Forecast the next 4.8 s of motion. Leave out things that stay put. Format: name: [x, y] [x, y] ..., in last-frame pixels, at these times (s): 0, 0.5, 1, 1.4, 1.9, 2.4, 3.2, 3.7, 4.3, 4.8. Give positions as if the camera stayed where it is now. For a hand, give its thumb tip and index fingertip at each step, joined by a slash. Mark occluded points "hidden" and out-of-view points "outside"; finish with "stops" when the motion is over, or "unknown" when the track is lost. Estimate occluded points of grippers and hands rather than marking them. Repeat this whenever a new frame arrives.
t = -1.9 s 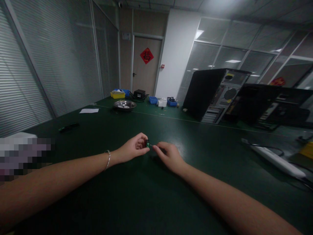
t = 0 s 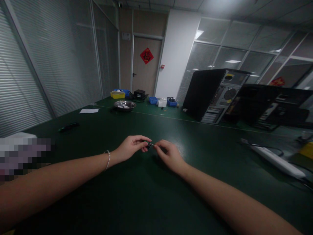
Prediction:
small green and black circuit board: [149, 145] [148, 152] [148, 154] [146, 153] [148, 149] [148, 150] [149, 151] [150, 151] [148, 149] [148, 147]
thin metal hand tool: [153, 144] [152, 144] [154, 148] [153, 152] [156, 151] [154, 153] hidden hidden hidden hidden
left hand: [148, 145]/[152, 141] [149, 150]/[154, 152] [149, 149]/[151, 149] [150, 160]/[149, 152] [149, 156]/[152, 146] [150, 159]/[153, 147] [150, 158]/[157, 149] [149, 159]/[157, 148] [148, 152]/[153, 147] [148, 151]/[152, 146]
right hand: [156, 147]/[153, 149] [156, 147]/[153, 150] [155, 152]/[153, 152] [154, 160]/[150, 155] [155, 153]/[153, 147] [152, 155]/[151, 149] [151, 154]/[153, 151] [151, 154]/[153, 149] [153, 151]/[151, 151] [154, 149]/[152, 147]

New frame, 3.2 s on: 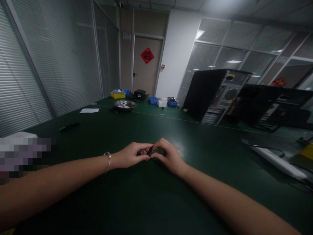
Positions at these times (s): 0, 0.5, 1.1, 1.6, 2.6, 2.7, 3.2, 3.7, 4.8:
small green and black circuit board: [150, 151] [151, 151] [149, 149] [148, 148] [148, 145] stops
left hand: [150, 159]/[157, 149] [150, 159]/[157, 148] [148, 153]/[154, 148] [148, 152]/[153, 146] [148, 148]/[154, 144] [149, 150]/[154, 144] [149, 150]/[155, 147] [149, 150]/[155, 146] [149, 149]/[153, 143]
right hand: [152, 155]/[154, 151] [151, 155]/[154, 150] [154, 152]/[152, 151] [154, 149]/[152, 148] [155, 148]/[156, 152] stops

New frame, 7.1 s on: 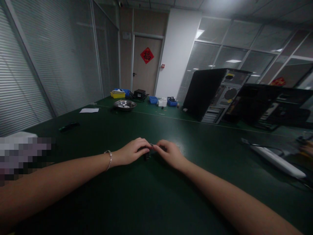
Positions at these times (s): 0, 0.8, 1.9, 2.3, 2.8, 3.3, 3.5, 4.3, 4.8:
small green and black circuit board: [148, 155] [148, 151] [150, 149] [150, 149] [148, 144] [148, 147] [148, 144] [149, 146] [148, 144]
thin metal hand tool: [153, 146] [154, 150] [157, 150] [155, 153] [155, 149] [154, 147] [153, 146] stops
left hand: [150, 150]/[154, 150] [150, 160]/[150, 150] [151, 156]/[155, 144] [152, 154]/[155, 147] [148, 149]/[151, 141] [148, 148]/[152, 142] [147, 145]/[153, 140] [149, 150]/[154, 145] [148, 148]/[152, 143]
right hand: [155, 147]/[155, 151] [154, 158]/[152, 153] [153, 153]/[154, 148] [151, 157]/[152, 151] [156, 151]/[151, 145] [153, 151]/[153, 148] [155, 147]/[155, 150] stops

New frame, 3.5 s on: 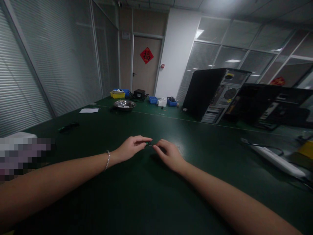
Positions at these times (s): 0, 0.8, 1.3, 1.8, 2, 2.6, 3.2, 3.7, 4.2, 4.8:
small green and black circuit board: [147, 144] [148, 146] [147, 144] [148, 142] [148, 145] [147, 145] [148, 147] [147, 147] [147, 154] [145, 155]
thin metal hand tool: [152, 146] [153, 145] [153, 144] [153, 145] [153, 144] [152, 145] hidden hidden [151, 146] [152, 153]
left hand: [147, 145]/[153, 140] [149, 150]/[153, 145] [148, 148]/[151, 143] [149, 149]/[151, 141] [149, 149]/[152, 143] [147, 149]/[153, 144] [148, 149]/[153, 145] [148, 147]/[153, 146] [149, 151]/[152, 155] [146, 163]/[146, 153]
right hand: [155, 147]/[154, 150] [155, 148]/[154, 152] [155, 146]/[155, 151] [155, 146]/[155, 152] [155, 146]/[155, 150] [155, 147]/[155, 151] [155, 148]/[153, 152] [156, 145]/[155, 150] [154, 147]/[154, 152] [151, 160]/[148, 152]

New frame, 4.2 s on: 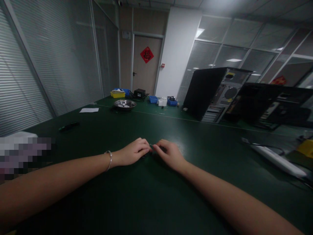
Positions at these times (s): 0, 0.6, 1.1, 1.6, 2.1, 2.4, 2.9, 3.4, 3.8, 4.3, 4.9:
small green and black circuit board: [147, 153] [145, 154] [147, 148] [148, 146] [149, 146] [148, 146] [147, 146] [148, 144] [149, 146] [147, 145] [149, 148]
thin metal hand tool: [152, 146] [153, 153] [154, 150] [155, 152] [153, 154] [153, 153] [155, 148] [154, 147] [153, 146] hidden hidden
left hand: [149, 150]/[153, 154] [147, 163]/[147, 153] [148, 156]/[151, 145] [149, 155]/[152, 144] [151, 152]/[153, 144] [151, 150]/[152, 144] [148, 147]/[151, 142] [147, 145]/[153, 140] [149, 146]/[153, 144] [149, 150]/[154, 144] [150, 151]/[154, 145]
right hand: [155, 147]/[155, 152] [151, 160]/[148, 152] [154, 153]/[152, 149] [154, 152]/[152, 146] [154, 152]/[151, 146] [153, 153]/[149, 146] [153, 149]/[153, 143] [156, 146]/[156, 151] [154, 148]/[156, 153] stops

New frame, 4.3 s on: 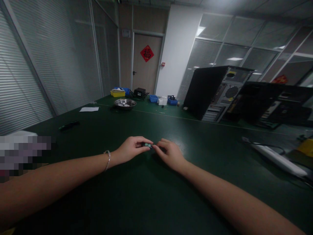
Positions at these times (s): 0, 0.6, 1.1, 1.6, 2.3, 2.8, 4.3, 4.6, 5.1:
small green and black circuit board: [148, 145] [149, 147] [148, 144] [151, 145] [149, 143] [149, 145] [150, 152] [149, 153] [148, 146]
left hand: [149, 150]/[154, 144] [150, 151]/[155, 145] [150, 149]/[153, 142] [149, 149]/[153, 139] [149, 146]/[151, 141] [149, 148]/[152, 142] [153, 156]/[149, 151] [152, 163]/[149, 152] [148, 154]/[152, 143]
right hand: [155, 147]/[155, 152] [155, 148]/[155, 153] [155, 147]/[156, 152] [155, 148]/[152, 149] [156, 146]/[153, 148] [156, 146]/[154, 149] [157, 154]/[152, 147] [157, 157]/[151, 149] [155, 153]/[155, 141]

